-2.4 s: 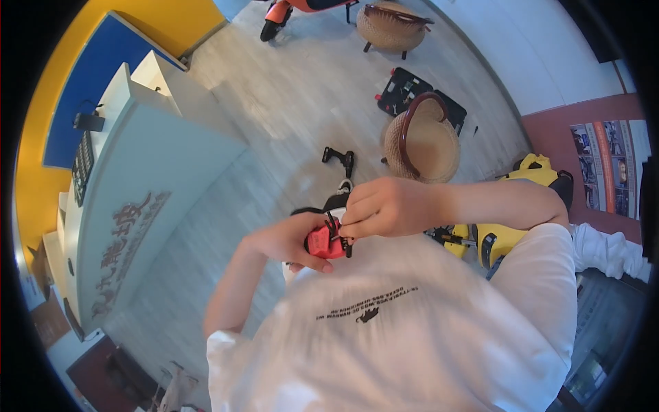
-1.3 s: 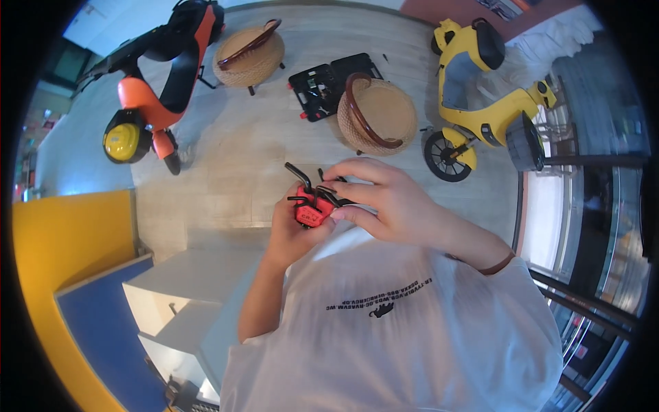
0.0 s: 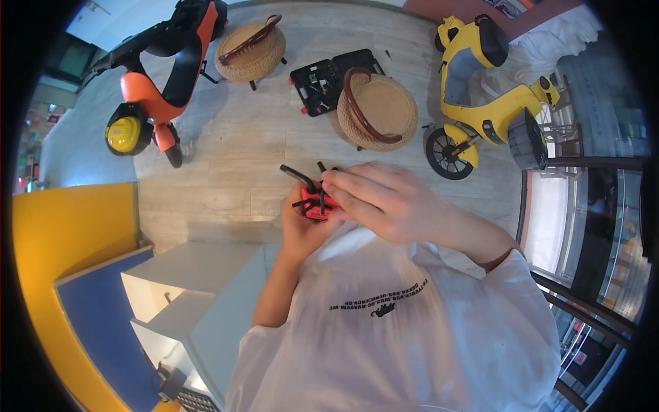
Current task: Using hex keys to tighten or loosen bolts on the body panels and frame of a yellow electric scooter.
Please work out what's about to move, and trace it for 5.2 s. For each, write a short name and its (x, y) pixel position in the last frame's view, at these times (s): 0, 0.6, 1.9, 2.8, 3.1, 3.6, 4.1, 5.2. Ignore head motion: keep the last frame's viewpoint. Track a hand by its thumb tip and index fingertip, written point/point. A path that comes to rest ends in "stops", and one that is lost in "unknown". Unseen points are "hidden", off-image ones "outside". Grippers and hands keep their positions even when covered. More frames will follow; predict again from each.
hex key set in red holder: (316, 202) (334, 217) (336, 211) (355, 230) (350, 233) (344, 235) (345, 236) (342, 254)
left hand: (348, 210)/(327, 192) (357, 224)/(342, 208) (353, 222)/(348, 198) (365, 240)/(353, 213) (364, 258)/(364, 228) (357, 258)/(360, 227) (356, 263)/(358, 234) (351, 281)/(364, 247)
right hand: (346, 214)/(336, 188) (364, 221)/(358, 197) (355, 229)/(344, 172) (377, 233)/(383, 228) (390, 232)/(399, 228) (382, 235)/(396, 234) (380, 240)/(399, 242) (370, 268)/(359, 254)

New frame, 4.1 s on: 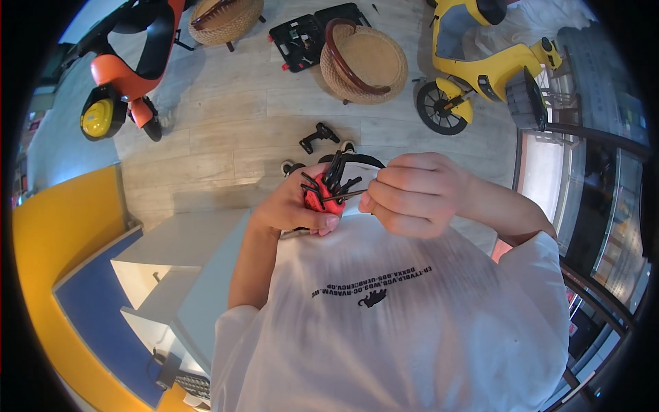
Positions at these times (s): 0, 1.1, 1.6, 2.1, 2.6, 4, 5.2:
hex key set in red holder: (323, 195) (321, 216) (308, 223) (228, 197) (180, 130) (261, 32) outside
left hand: (337, 227)/(339, 192) (333, 248)/(347, 208) (328, 251)/(337, 212) (251, 222)/(240, 178) (208, 132)/(185, 111) (259, 26)/(257, 37) unknown
right hand: (364, 199)/(388, 202) (354, 232)/(341, 217) (321, 234)/(321, 218) (259, 131)/(264, 121) (326, 93)/(325, 97) (297, 69)/(297, 70) unknown

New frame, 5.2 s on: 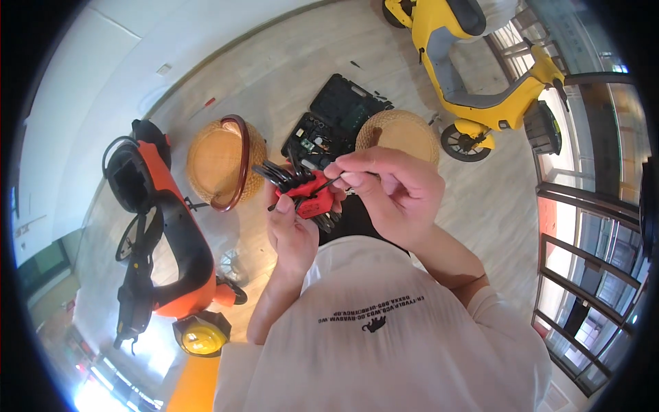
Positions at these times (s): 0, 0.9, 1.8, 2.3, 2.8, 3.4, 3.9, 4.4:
hex key set in red holder: (309, 196) (329, 253) (334, 252) (324, 242) (313, 240) (320, 253) (328, 255) (329, 256)
small black hex key: (321, 188) hidden hidden (330, 258) hidden hidden hidden hidden
left hand: (276, 198)/(296, 166) (302, 250)/(322, 207) (316, 219)/(347, 221) (349, 248)/(330, 219) (324, 238)/(311, 223) (331, 249)/(334, 242) (336, 267)/(347, 248) (332, 262)/(340, 247)
right hand: (354, 174)/(345, 159) (344, 248)/(329, 239) (371, 241)/(357, 237) (378, 241)/(369, 243) (350, 251)/(352, 253) (361, 266)/(359, 265) (344, 277)/(353, 279) (353, 266)/(357, 265)

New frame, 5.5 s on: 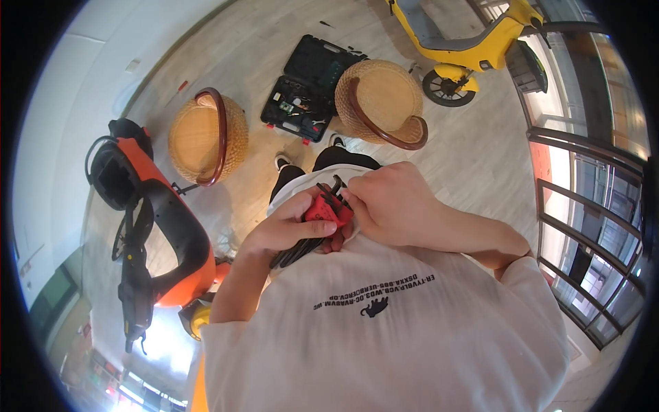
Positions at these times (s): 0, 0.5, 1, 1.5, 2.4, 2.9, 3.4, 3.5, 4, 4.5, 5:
hex key set in red holder: (325, 213) (338, 214) (317, 215) (307, 222) (323, 230) (329, 235) (321, 222) (316, 215) (299, 218) (287, 212) (372, 189)
small black hex key: hidden (356, 191) (343, 198) (336, 216) (353, 232) hidden hidden hidden hidden hidden hidden
left hand: (337, 229)/(345, 210) (340, 206)/(348, 208) (305, 213)/(333, 204) (306, 241)/(324, 197) (333, 253)/(342, 226) (344, 262)/(350, 230) (337, 234)/(335, 203) (334, 230)/(328, 198) (321, 233)/(306, 198) (269, 202)/(296, 186) (351, 164)/(359, 160)
right hand: (357, 203)/(370, 205) (363, 176)/(387, 184) (366, 197)/(356, 196) (372, 213)/(364, 206) (382, 223)/(377, 222) (358, 250)/(370, 238) (358, 248)/(350, 232) (355, 231)/(352, 216) (336, 243)/(329, 232) (306, 225)/(321, 166) (365, 210)/(375, 177)

